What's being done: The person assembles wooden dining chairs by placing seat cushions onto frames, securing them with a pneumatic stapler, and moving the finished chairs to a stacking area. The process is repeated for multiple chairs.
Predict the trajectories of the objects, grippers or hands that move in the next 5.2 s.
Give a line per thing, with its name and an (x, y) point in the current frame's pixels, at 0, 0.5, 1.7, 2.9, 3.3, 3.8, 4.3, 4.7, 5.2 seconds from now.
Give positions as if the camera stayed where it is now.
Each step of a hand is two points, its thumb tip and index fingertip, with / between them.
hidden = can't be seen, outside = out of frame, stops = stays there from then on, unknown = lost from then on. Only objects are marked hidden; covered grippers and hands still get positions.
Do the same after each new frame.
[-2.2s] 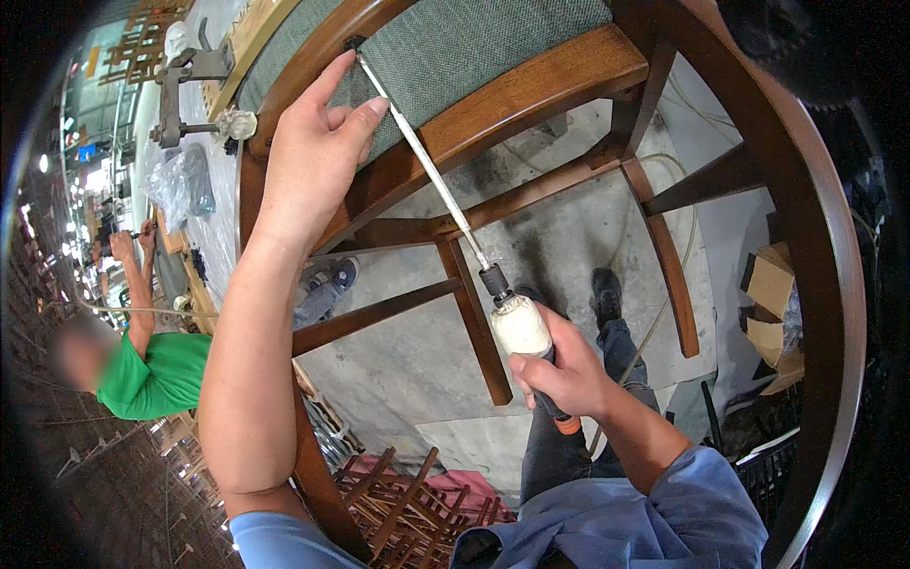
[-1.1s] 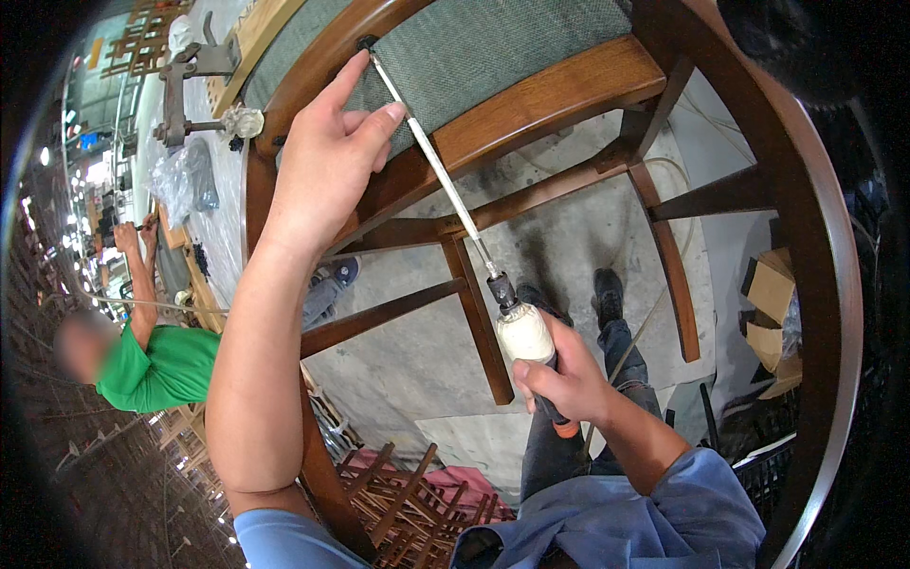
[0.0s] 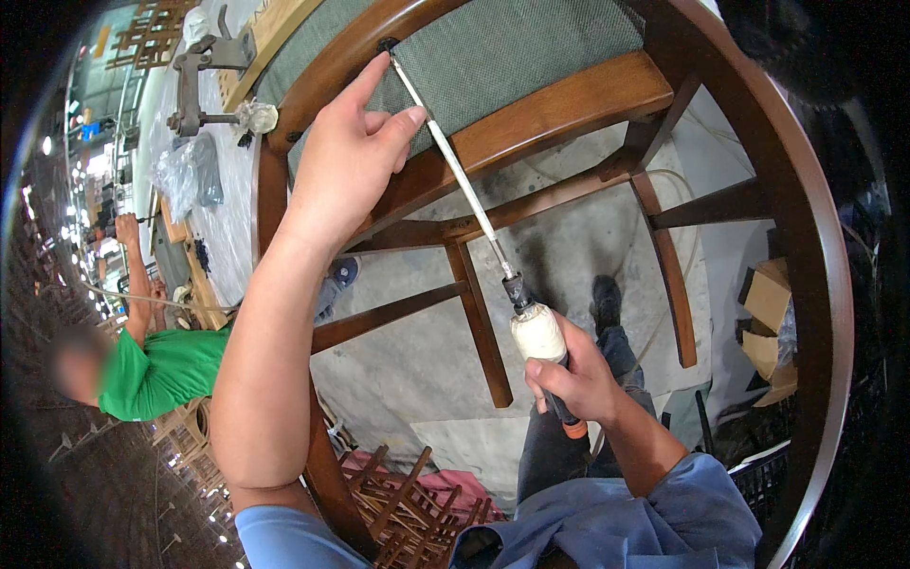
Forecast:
pneumatic screwdriver with long bit: (528, 313) (513, 318) (520, 305) (528, 355) (535, 364) (493, 351) (446, 364) (460, 377) (431, 340)
left hand: (421, 116)/(382, 66) (422, 116)/(384, 73) (350, 85)/(372, 66) (365, 76)/(379, 83) (376, 71)/(393, 81) (513, 144)/(499, 85) (512, 158)/(509, 90) (518, 158)/(507, 89) (315, 388)/(248, 329)
right hand: (527, 368)/(519, 340) (511, 371)/(500, 340) (519, 363)/(510, 333) (525, 401)/(518, 377) (560, 404)/(523, 404) (494, 395)/(485, 375) (437, 392)/(427, 360) (440, 391)/(432, 366) (430, 378)/(433, 361)

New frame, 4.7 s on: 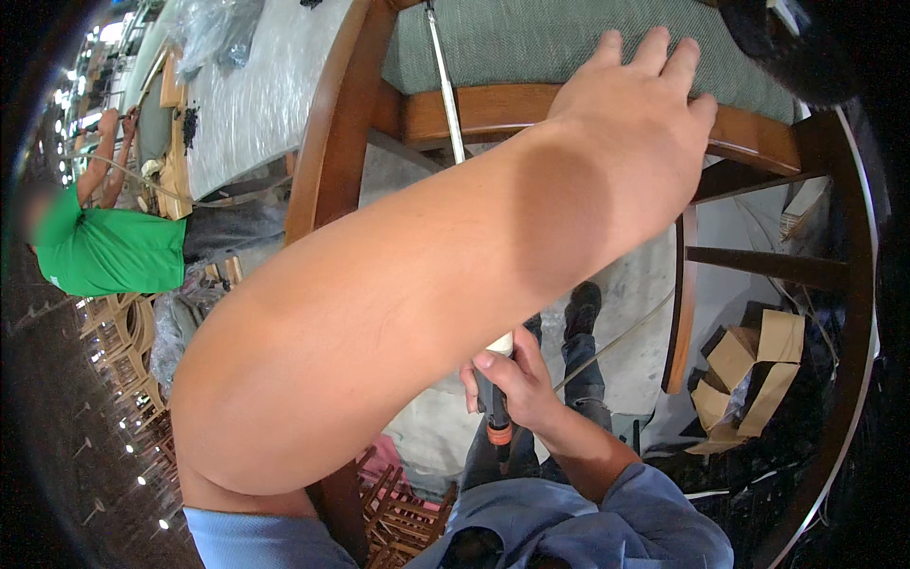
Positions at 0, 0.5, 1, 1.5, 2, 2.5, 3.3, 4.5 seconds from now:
pneumatic screwdriver with long bit: (498, 344) (471, 291) (476, 304) (479, 307) (479, 308) (470, 300) (538, 360) (818, 82)
left hand: (676, 145)/(700, 87) (350, 317)/(292, 185) (341, 322)/(295, 245) (341, 322)/(290, 247) (342, 326)/(287, 248) (339, 329)/(292, 253) (342, 311)/(307, 239) (398, 295)/(358, 255)
right hand: (472, 355)/(463, 322) (461, 337)/(461, 317) (469, 355)/(460, 328) (471, 352)/(466, 320) (469, 352)/(463, 315) (459, 344)/(452, 310) (538, 394)/(520, 372) (761, 28)/(769, 35)

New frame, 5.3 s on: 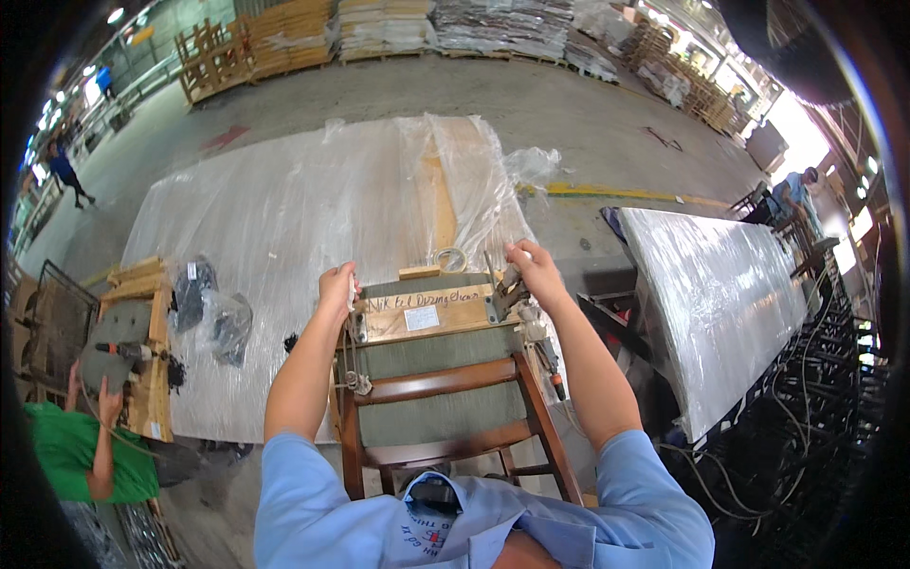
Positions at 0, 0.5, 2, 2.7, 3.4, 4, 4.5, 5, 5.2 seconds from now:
wooden chair with green padded backrest: (444, 450) (444, 450) (478, 543) outside (826, 344) (789, 284) (780, 288) stops
green backrest cushion with black fasteners: (114, 349) (114, 349) (114, 349) (114, 349) (114, 349) (114, 349) (114, 349) (442, 396) (436, 396)
metal toggle clamp with white-wrapped handle: (350, 324) (339, 316) (344, 307) stops
left hand: (353, 264)/(353, 271) (343, 254)/(345, 260) (383, 568)/(363, 555) outside (590, 490)/(585, 480) (551, 467)/(540, 467) (501, 517)/(497, 519) (412, 517)/(413, 513) (350, 476)/(354, 468)
right hand: (510, 248)/(510, 262) (528, 366)/(537, 374) (544, 521)/(548, 524) outside (809, 397)/(816, 401) (799, 317)/(805, 325) (605, 409)/(610, 399) (509, 417)/(516, 408) (509, 416)/(517, 411)

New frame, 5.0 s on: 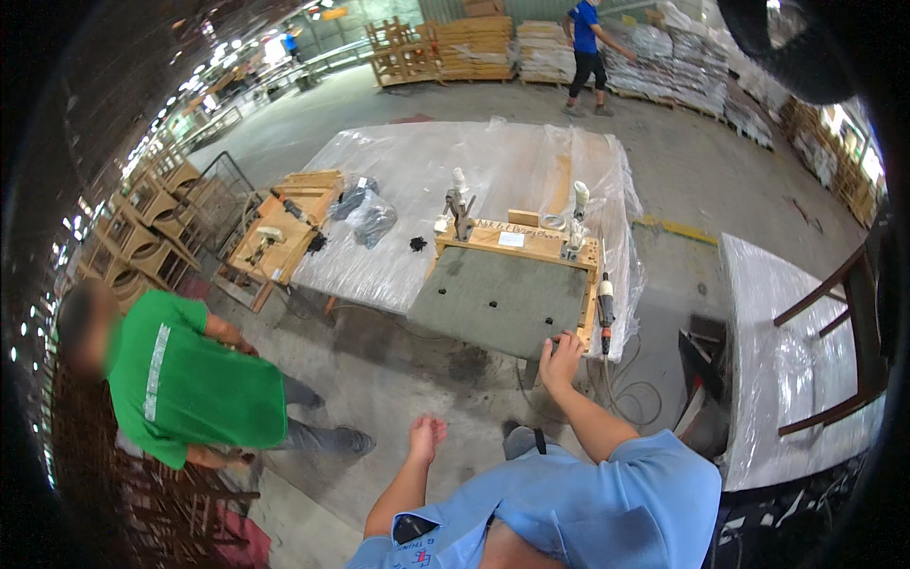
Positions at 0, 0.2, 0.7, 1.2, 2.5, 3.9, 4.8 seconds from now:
green backrest cushion with black fasteners: (500, 299) (497, 298) (503, 280) (505, 280) hidden hidden (499, 292)
left hand: (430, 416)/(434, 418) (403, 350)/(410, 352) (406, 299)/(408, 308) (416, 300)/(415, 310) outside outside outside
right hand: (548, 344)/(557, 340) (549, 344)/(558, 343) (559, 330)/(569, 325) (564, 335)/(576, 327) (290, 520)/(298, 517) outside outside

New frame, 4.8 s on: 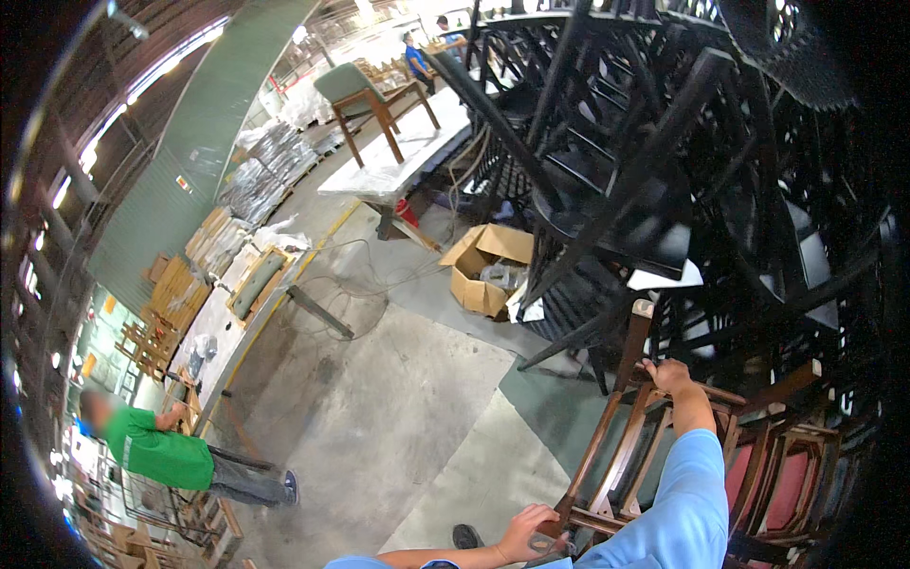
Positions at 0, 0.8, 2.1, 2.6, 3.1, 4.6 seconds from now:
bare wooden chair frame: (647, 462) (447, 399) (261, 275) (259, 285) (260, 285) (274, 297)
left hand: (563, 536)/(556, 518) (347, 469)/(340, 456) (218, 321)/(209, 311) (214, 315)/(210, 305) (215, 319)/(217, 318) (240, 308)/(242, 320)
right hand: (645, 360)/(663, 371) (453, 303)/(483, 304) (259, 209)/(263, 223) (280, 235)/(278, 245) (285, 248)/(285, 257) (274, 249)/(277, 248)

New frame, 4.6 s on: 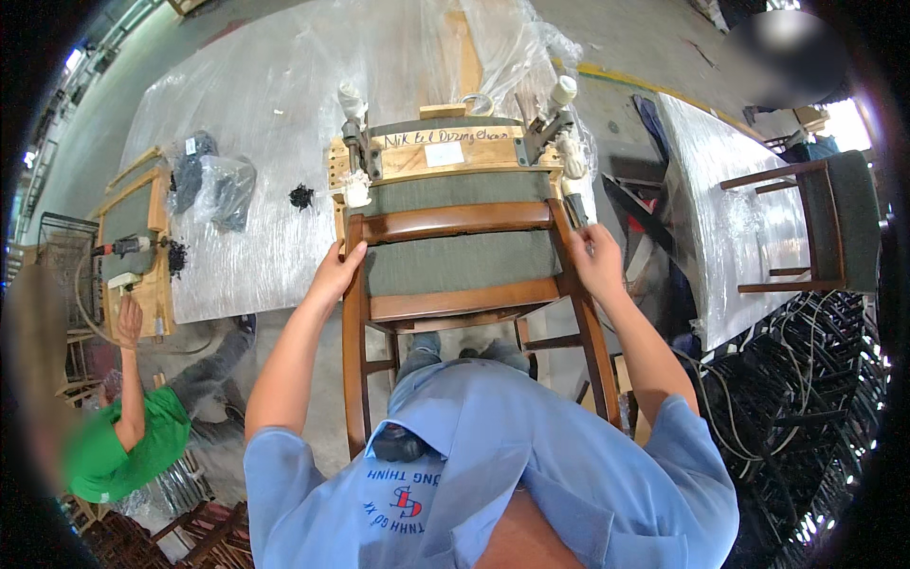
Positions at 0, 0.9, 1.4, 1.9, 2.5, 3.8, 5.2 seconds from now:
bare wooden chair frame: (462, 303) (458, 304) (451, 307) (418, 316) (435, 310) (419, 311) (452, 307)
metal toggle clamp with white-wrapped handle: (354, 142) (354, 142) (354, 142) (354, 142) (360, 135) (366, 164) (374, 161)
left hand: (364, 247)/(344, 242) (375, 240)/(365, 267) (371, 245)/(367, 252) (361, 254)/(371, 269) (368, 244)/(377, 253) (370, 251)/(370, 266) (376, 243)/(376, 258)
right hand: (572, 237)/(579, 241) (430, 206)/(433, 171) (432, 213)/(435, 178) (376, 228)/(389, 188) (347, 127)/(363, 118) (342, 103)/(356, 111) (348, 89)/(360, 97)

